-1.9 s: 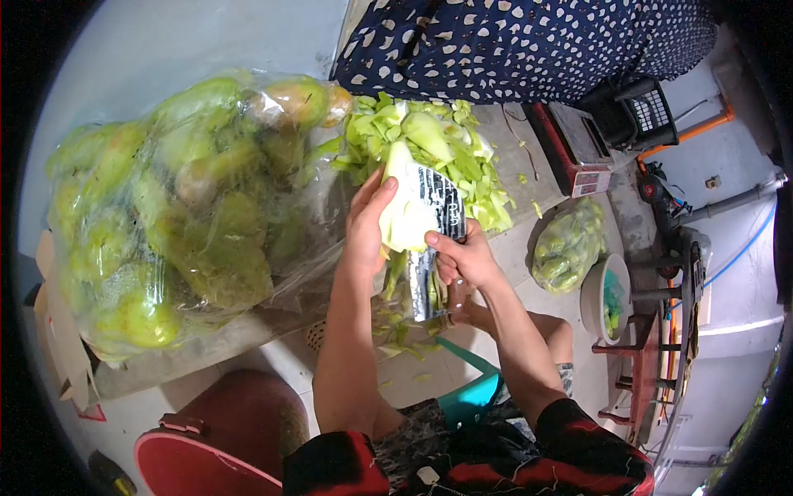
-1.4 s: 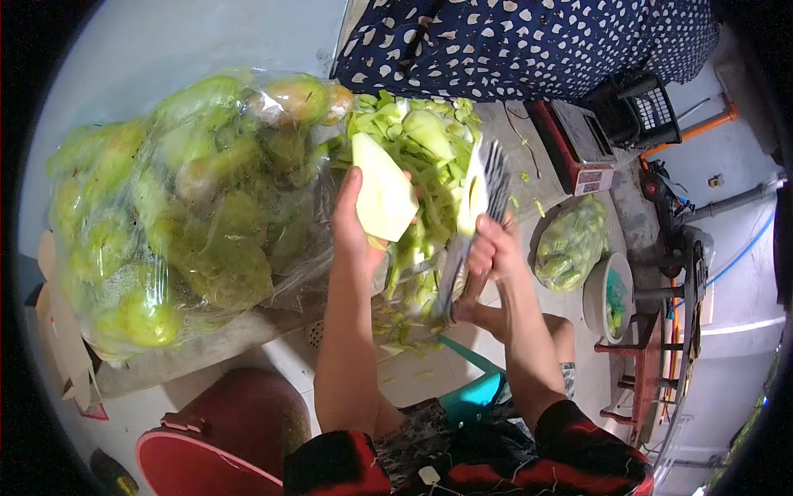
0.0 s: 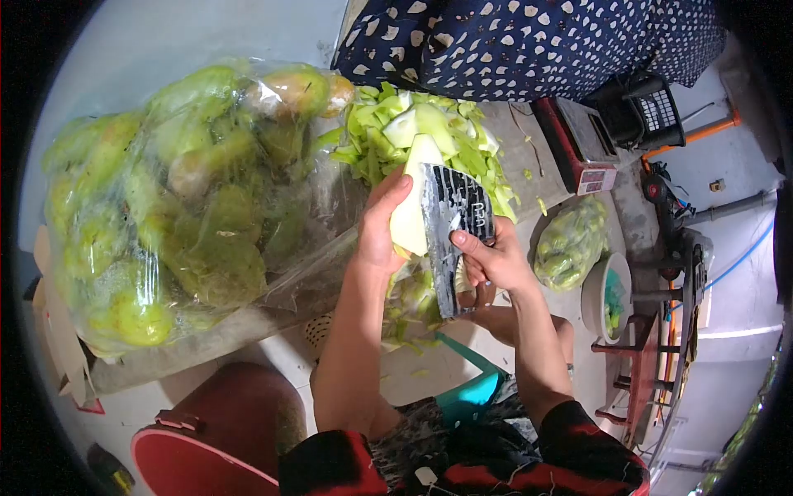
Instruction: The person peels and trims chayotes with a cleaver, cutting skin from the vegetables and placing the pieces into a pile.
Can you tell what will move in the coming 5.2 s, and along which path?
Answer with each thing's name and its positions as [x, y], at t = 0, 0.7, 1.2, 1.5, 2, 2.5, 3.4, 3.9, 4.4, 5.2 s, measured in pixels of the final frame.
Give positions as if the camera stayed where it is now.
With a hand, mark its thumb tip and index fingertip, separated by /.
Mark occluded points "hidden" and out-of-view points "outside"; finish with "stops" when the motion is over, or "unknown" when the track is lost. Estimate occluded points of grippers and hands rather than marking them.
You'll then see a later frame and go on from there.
cleaver with black patterned blade: [451, 226] [469, 221] [476, 227] [473, 225] [468, 218] [466, 217] [460, 208] [470, 213] [498, 190] [484, 192]
peeled chayote half: [414, 201] [420, 200] [416, 192] [419, 196] [420, 199] [421, 199] [426, 193] [418, 186] [411, 171] [366, 191]
left hand: [405, 178]/[430, 163] [407, 178]/[429, 163] [391, 169]/[416, 157] [400, 172]/[424, 159] [406, 175]/[431, 161] [407, 176]/[430, 160] [430, 177]/[432, 153] [413, 169]/[412, 146] [452, 201]/[411, 138] [332, 171]/[371, 154]
right hand: [455, 234]/[470, 255] [471, 229]/[483, 246] [478, 237]/[490, 255] [475, 234]/[487, 253] [468, 227]/[478, 249] [466, 221]/[476, 243] [459, 221]/[465, 239] [451, 232]/[467, 245] [468, 216]/[481, 219] [497, 186]/[494, 205]

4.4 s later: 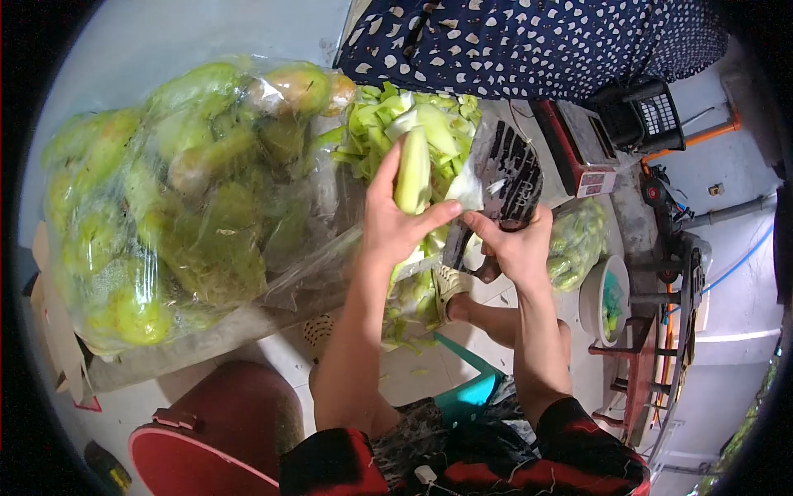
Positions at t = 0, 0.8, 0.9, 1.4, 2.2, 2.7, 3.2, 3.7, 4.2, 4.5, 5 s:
cleaver with black patterned blade: [499, 192] [485, 193] [485, 193] [493, 190] [526, 172] [533, 172] [527, 165] [494, 187] [470, 197] [479, 195] [472, 200]
peeled chayote half: [413, 171] [367, 191] [357, 196] outside hidden hidden hidden hidden hidden hidden hidden
peeled chayote half: [437, 126] [437, 126] [437, 126] [437, 126] [437, 126] [445, 136] [434, 84] [413, 152] [407, 170] [421, 170] [425, 173]
left hand: [453, 202]/[413, 139] [333, 170]/[372, 154] [324, 176]/[360, 162] outside/[194, 493] [371, 166]/[338, 135] [423, 148]/[452, 118] [444, 99]/[441, 76] [420, 159]/[411, 141] [364, 156]/[398, 143] [379, 157]/[411, 149] [396, 152]/[417, 152]
right hand: [469, 217]/[483, 220] [498, 188]/[494, 206] [491, 189]/[491, 205] [488, 198]/[495, 209] [545, 171]/[534, 177] [553, 171]/[543, 174] [534, 172]/[531, 178] [509, 188]/[506, 197] [485, 201]/[486, 214] [493, 200]/[492, 214] [486, 204]/[486, 218]

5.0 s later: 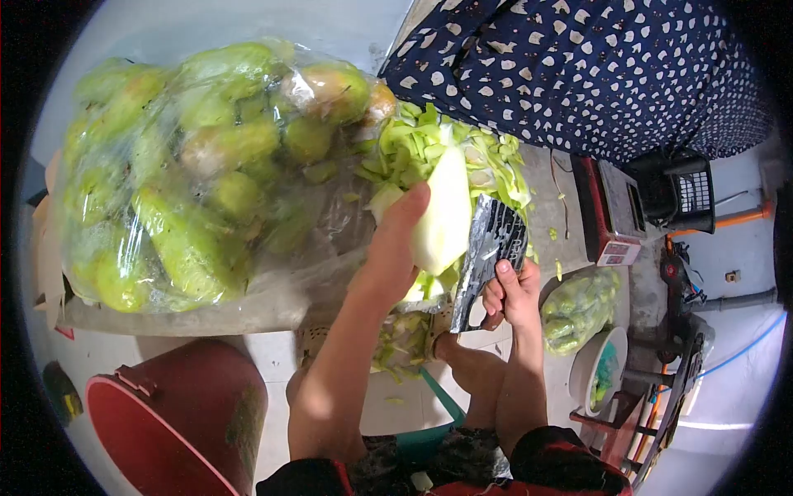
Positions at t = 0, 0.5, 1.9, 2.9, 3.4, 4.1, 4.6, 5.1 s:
cleaver with black patterned blade: [488, 252] [481, 253] [482, 253] [424, 291] [437, 274] [442, 269] [461, 249] [481, 249]
peeled chayote half: [444, 215] [442, 228] [453, 239] [392, 207] [422, 214] [436, 210] [433, 207] [414, 197]
left hand: [417, 185]/[441, 189] [427, 195]/[452, 209] [437, 200]/[464, 205] [368, 215]/[381, 170] [409, 227]/[412, 183] [427, 220]/[438, 192] [450, 224]/[434, 180] [398, 182]/[411, 163]
right hand: [502, 260]/[499, 274] [495, 261]/[490, 276] [491, 263]/[494, 273] [434, 310]/[442, 307] [440, 302]/[450, 295] [440, 298]/[452, 297] [455, 286]/[468, 288] [483, 273]/[481, 283]

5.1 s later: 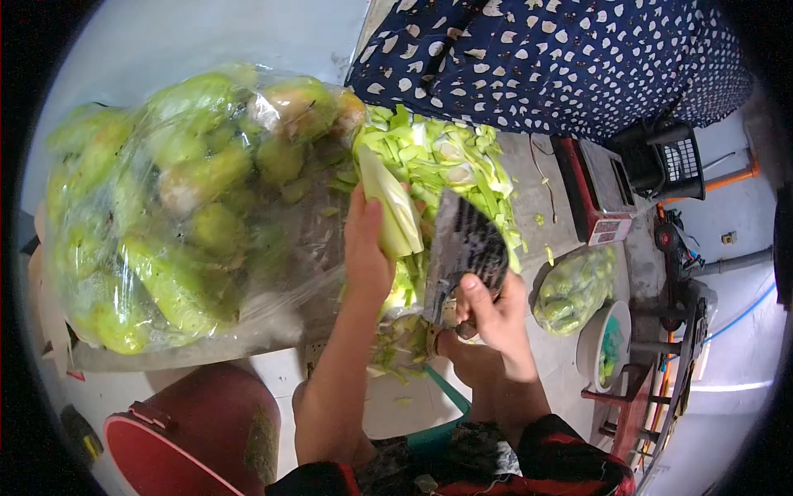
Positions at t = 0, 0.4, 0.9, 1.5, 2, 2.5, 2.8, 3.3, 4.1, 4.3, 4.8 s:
cleaver with black patterned blade: [462, 252] [470, 256] [469, 259] [467, 258] [471, 254] [476, 248] [469, 255] [481, 244] [450, 240] [452, 224] [481, 193]
peeled chayote half: [389, 208] [407, 224] [413, 232] [418, 233] [430, 241] [440, 248] [433, 249] [391, 213] [404, 219] [405, 233] [182, 276]
left hand: [370, 197]/[383, 173] [372, 207]/[415, 188] [388, 215]/[426, 196] [392, 220]/[422, 188] [411, 231]/[439, 216] [422, 236]/[446, 223] [423, 232]/[448, 223] [364, 194]/[395, 189] [414, 237]/[401, 190] [420, 251]/[412, 199] [168, 306]/[150, 249]
right hand: [465, 276]/[466, 285] [486, 263]/[487, 283] [482, 267]/[485, 283] [478, 265]/[480, 284] [478, 264]/[478, 284] [482, 262]/[479, 282] [469, 269]/[471, 287] [482, 246]/[480, 262] [467, 272]/[481, 268] [470, 264]/[479, 259] [496, 229]/[501, 231]

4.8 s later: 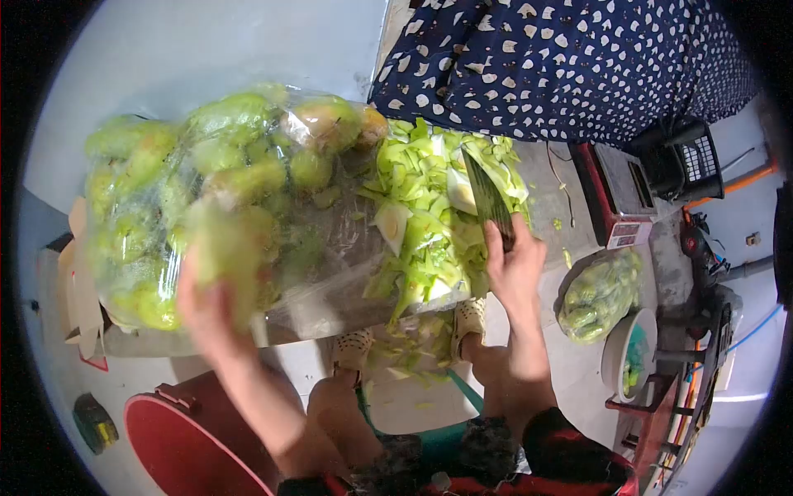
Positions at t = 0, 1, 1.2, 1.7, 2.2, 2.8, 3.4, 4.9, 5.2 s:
cleaver with black patterned blade: [486, 195] [546, 200] [556, 201] [549, 203] [537, 203] [541, 202] [511, 199] [495, 252] [530, 202]
large green unpeeled chayote: [220, 268] [220, 268] [220, 268] hidden hidden [276, 179] [276, 103] [595, 26] [399, 218]
large clear plastic bag of chayotes: [223, 205] [223, 205] [223, 205] [219, 214] [212, 212] [204, 216] [171, 219] [211, 216] [213, 215]
left hand: [213, 278]/[197, 238] [275, 342]/[255, 309] [371, 249]/[374, 227] [253, 304]/[262, 241] [235, 292]/[258, 259] [293, 151]/[270, 127] [239, 32]/[258, 40] [615, 133]/outside [426, 224]/[402, 188]
right hand: [499, 227]/[505, 229] [539, 210]/[542, 217] [550, 209]/[552, 219] [544, 210]/[546, 221] [532, 213]/[533, 219] [534, 213]/[535, 218] [506, 214]/[507, 214] [507, 213]/[512, 220] [518, 226]/[522, 226]

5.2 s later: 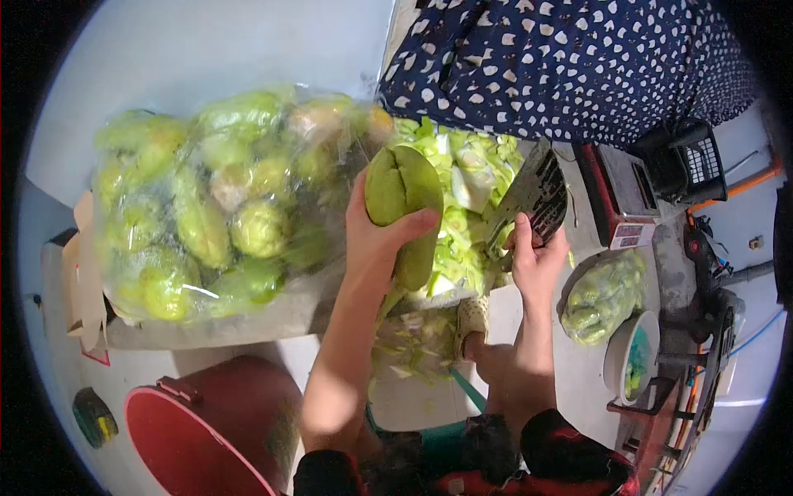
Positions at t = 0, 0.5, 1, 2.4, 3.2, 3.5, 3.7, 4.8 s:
cleaver with black patterned blade: [533, 198] [422, 285] [486, 276] [436, 297] [534, 216] [511, 247] [506, 277] [503, 262]
large green unpeeled chayote: [404, 211] [418, 242] [425, 274] [431, 254] [421, 261] [417, 268] [416, 248] [426, 274]
left hand: [431, 217]/[408, 183] [435, 254]/[413, 216] [447, 291]/[427, 234] [435, 268]/[407, 221] [440, 279]/[413, 225] [425, 273]/[419, 234] [391, 246]/[432, 246] [424, 296]/[424, 242]
right hand: [522, 222]/[525, 222] [453, 310]/[451, 296] [506, 300]/[506, 296] [466, 322]/[466, 316] [547, 244]/[552, 233] [530, 281]/[539, 279] [521, 312]/[530, 310] [510, 287]/[520, 286]

